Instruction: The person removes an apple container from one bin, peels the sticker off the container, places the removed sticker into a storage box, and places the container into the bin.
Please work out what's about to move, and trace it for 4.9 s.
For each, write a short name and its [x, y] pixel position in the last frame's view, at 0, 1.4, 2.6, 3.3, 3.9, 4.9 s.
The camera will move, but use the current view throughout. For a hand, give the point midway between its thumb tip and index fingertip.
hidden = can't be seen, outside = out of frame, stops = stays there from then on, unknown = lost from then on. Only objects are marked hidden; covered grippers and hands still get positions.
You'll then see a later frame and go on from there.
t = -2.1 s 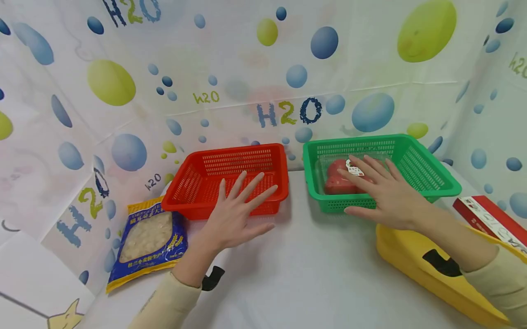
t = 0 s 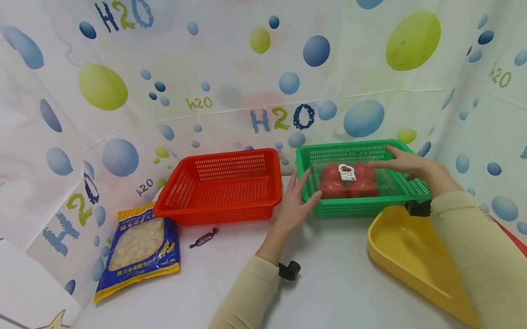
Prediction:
clear plastic container of red fruit: [349, 179] [348, 178] [356, 162] [351, 158] [324, 178] [294, 230]
white sticker with red fruit picture: [347, 172] [345, 171] [352, 149] [347, 143] [319, 165] [289, 216]
left hand: [308, 179] [303, 185] [302, 184] [291, 185] [252, 186] [234, 221]
right hand: [372, 155] [374, 170] [388, 147] [388, 145] [363, 162] [339, 203]

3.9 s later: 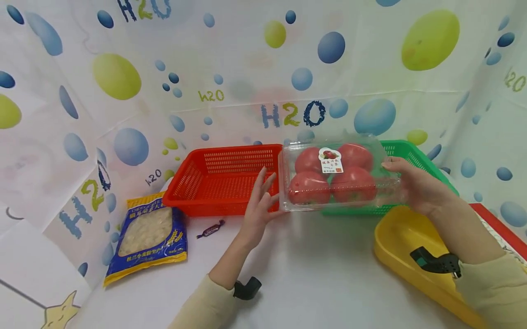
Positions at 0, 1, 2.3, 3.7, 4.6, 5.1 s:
clear plastic container of red fruit: [335, 174] [305, 223] [301, 245] [298, 241] stops
white sticker with red fruit picture: [330, 161] [299, 209] [297, 233] [295, 229] stops
left hand: [263, 179] [244, 213] [250, 232] [250, 230] [253, 224] [259, 228]
right hand: [375, 160] [349, 199] [339, 228] [337, 228] [337, 203] [306, 206]

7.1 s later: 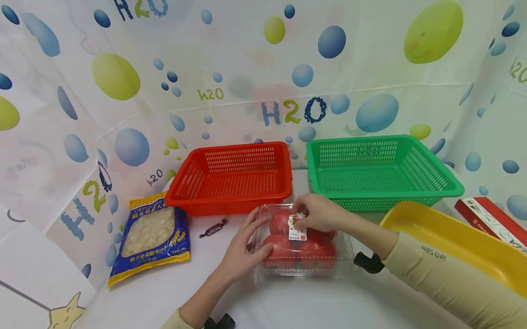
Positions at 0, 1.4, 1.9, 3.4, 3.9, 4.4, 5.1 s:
white sticker with red fruit picture: [297, 228] [322, 209] [362, 207] [406, 234] [404, 238] stops
right hand: [288, 221] [316, 195] [359, 193] [404, 224] [410, 220] [393, 204] [343, 211]

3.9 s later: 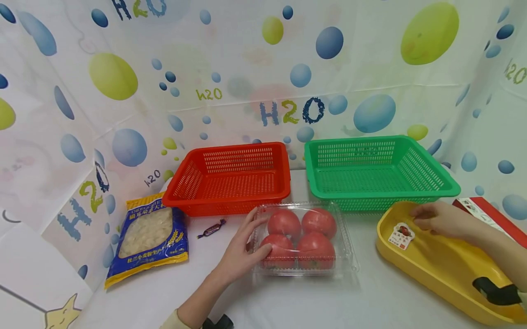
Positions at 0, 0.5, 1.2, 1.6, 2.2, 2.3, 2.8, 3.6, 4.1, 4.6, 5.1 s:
right hand: [407, 220] [391, 204] [341, 211] [337, 212] [334, 220] [334, 221] [333, 225] [335, 223] [335, 223] [338, 224] [339, 219]

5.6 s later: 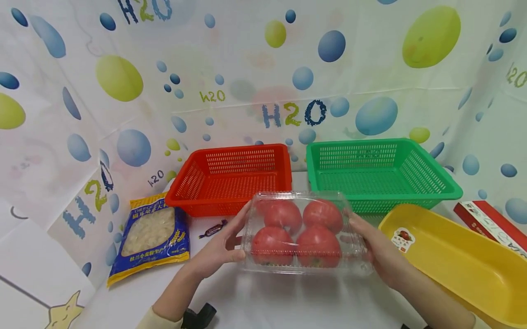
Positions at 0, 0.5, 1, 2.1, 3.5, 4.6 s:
clear plastic container of red fruit: [301, 232] [301, 229] [304, 217] [285, 167] [243, 153] [229, 168]
left hand: [245, 224] [245, 222] [244, 214] [192, 205] [182, 204] [184, 203]
right hand: [342, 214] [345, 215] [345, 202] [317, 154] [267, 138] [244, 154]

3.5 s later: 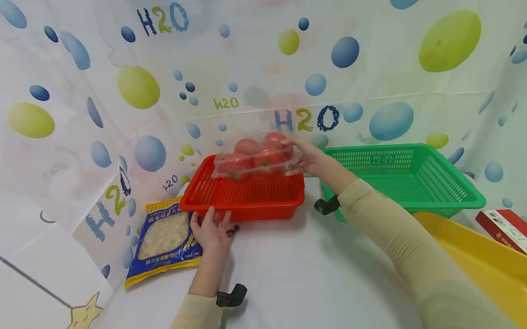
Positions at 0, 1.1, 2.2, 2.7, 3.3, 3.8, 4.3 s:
clear plastic container of red fruit: [255, 158] [242, 173] [237, 176] [237, 179] stops
right hand: [279, 143] [256, 159] [257, 163] [260, 167] [265, 159] [273, 149] [294, 144]

